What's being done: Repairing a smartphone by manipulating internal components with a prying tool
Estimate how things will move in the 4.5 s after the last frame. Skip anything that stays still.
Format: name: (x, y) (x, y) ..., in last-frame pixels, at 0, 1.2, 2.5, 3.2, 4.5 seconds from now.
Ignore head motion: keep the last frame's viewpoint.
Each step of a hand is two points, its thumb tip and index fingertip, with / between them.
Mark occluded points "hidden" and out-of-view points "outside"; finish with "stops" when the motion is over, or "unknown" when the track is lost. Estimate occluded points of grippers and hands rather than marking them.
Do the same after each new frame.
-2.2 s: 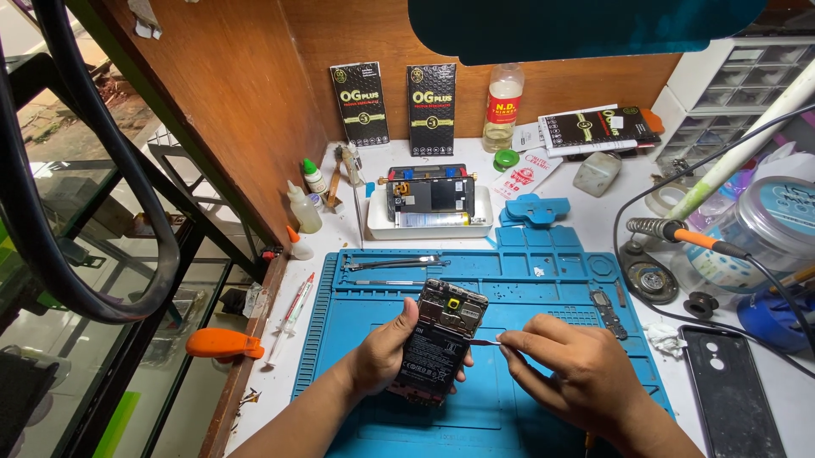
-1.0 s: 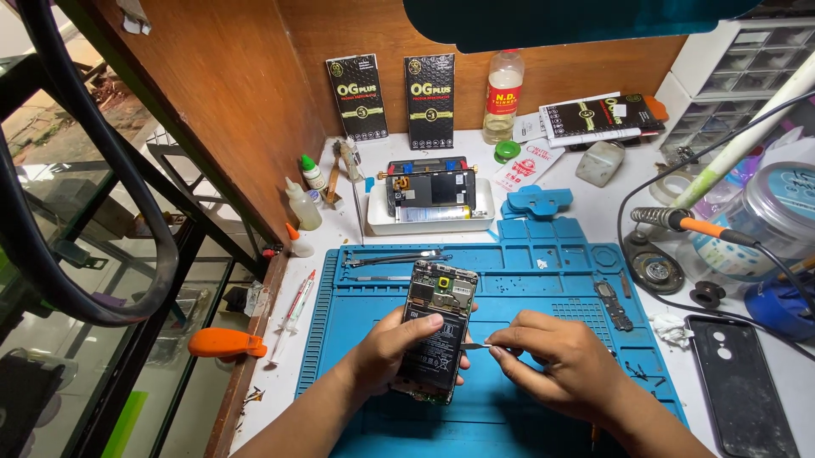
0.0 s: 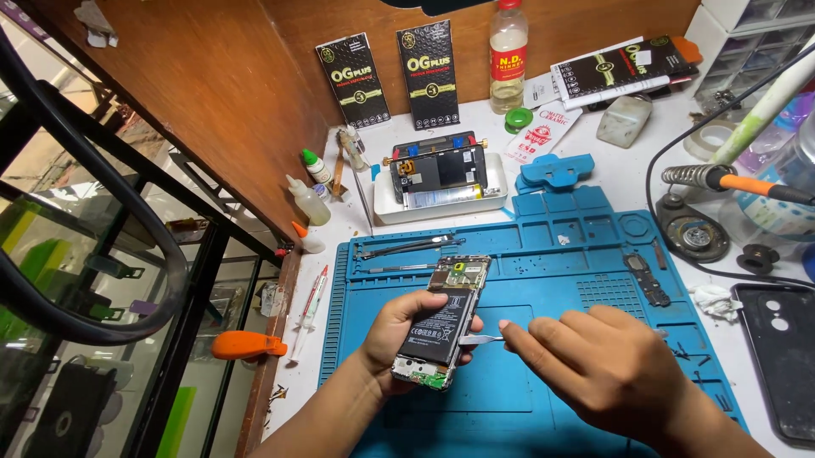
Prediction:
opened smartphone with exposed battery: (442, 322) (433, 299) (407, 300) (411, 292) (355, 331)
thin metal prying tool: (488, 338) (489, 332) (489, 317) (486, 333) (420, 384)
left hand: (443, 298)/(473, 297) (393, 270)/(450, 276) (359, 313)/(415, 263) (357, 267)/(435, 267) (345, 324)/(366, 328)
right hand: (527, 343)/(512, 328) (533, 341)/(503, 323) (507, 335)/(495, 321) (509, 348)/(502, 330) (432, 394)/(460, 390)

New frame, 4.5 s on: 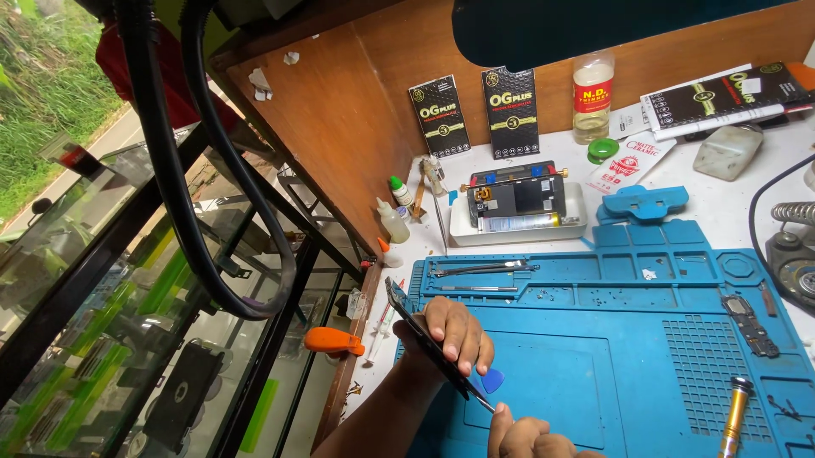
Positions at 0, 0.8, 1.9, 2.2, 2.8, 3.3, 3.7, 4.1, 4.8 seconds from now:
opened smartphone with exposed battery: (428, 340) (446, 325) (499, 308) (504, 317) (502, 323) (504, 326) (507, 330) (511, 333) (516, 345)
thin metal prying tool: (485, 403) (493, 377) (557, 347) (563, 347) (560, 343) (563, 339) (566, 334) (571, 329) (579, 331)
left hand: (420, 333)/(438, 338) (421, 296)/(448, 308) (505, 296)/(520, 279) (519, 313)/(525, 286) (517, 319)/(522, 285) (520, 321)/(520, 289) (523, 329)/(524, 291) (528, 338)/(528, 300) (533, 353)/(537, 310)
right hand: (496, 416)/(526, 417) (522, 397)/(512, 385) (584, 358)/(597, 367) (585, 349)/(588, 348) (578, 351)/(570, 341) (584, 349)/(575, 338) (587, 345)/(580, 334) (591, 340)/(584, 329) (595, 339)/(587, 332)

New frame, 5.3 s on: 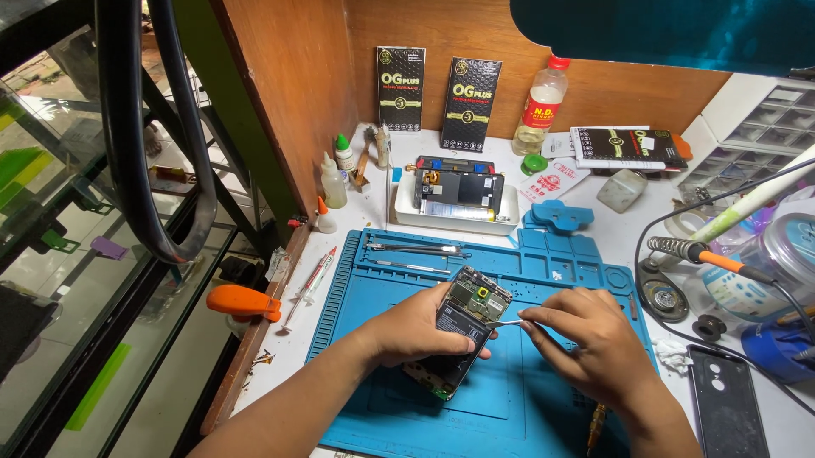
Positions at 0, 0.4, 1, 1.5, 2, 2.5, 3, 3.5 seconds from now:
opened smartphone with exposed battery: (460, 333) (458, 333) (442, 301) (448, 307) (439, 294) (436, 289) (431, 287) (430, 285)
thin metal prying tool: (512, 322) (511, 321) (499, 308) (498, 316) (492, 320) (489, 320) (486, 321) (478, 319)
left hand: (474, 347)/(483, 307) (473, 347)/(482, 307) (462, 300)/(461, 271) (468, 309)/(466, 278) (459, 287)/(458, 266) (453, 280)/(455, 264) (445, 272)/(449, 258) (442, 272)/(441, 255)
right hand: (525, 330)/(521, 319) (524, 330)/(521, 318) (515, 323)/(505, 305) (519, 328)/(507, 312) (515, 333)/(500, 316) (517, 331)/(498, 315) (502, 337)/(488, 316) (502, 337)/(490, 317)

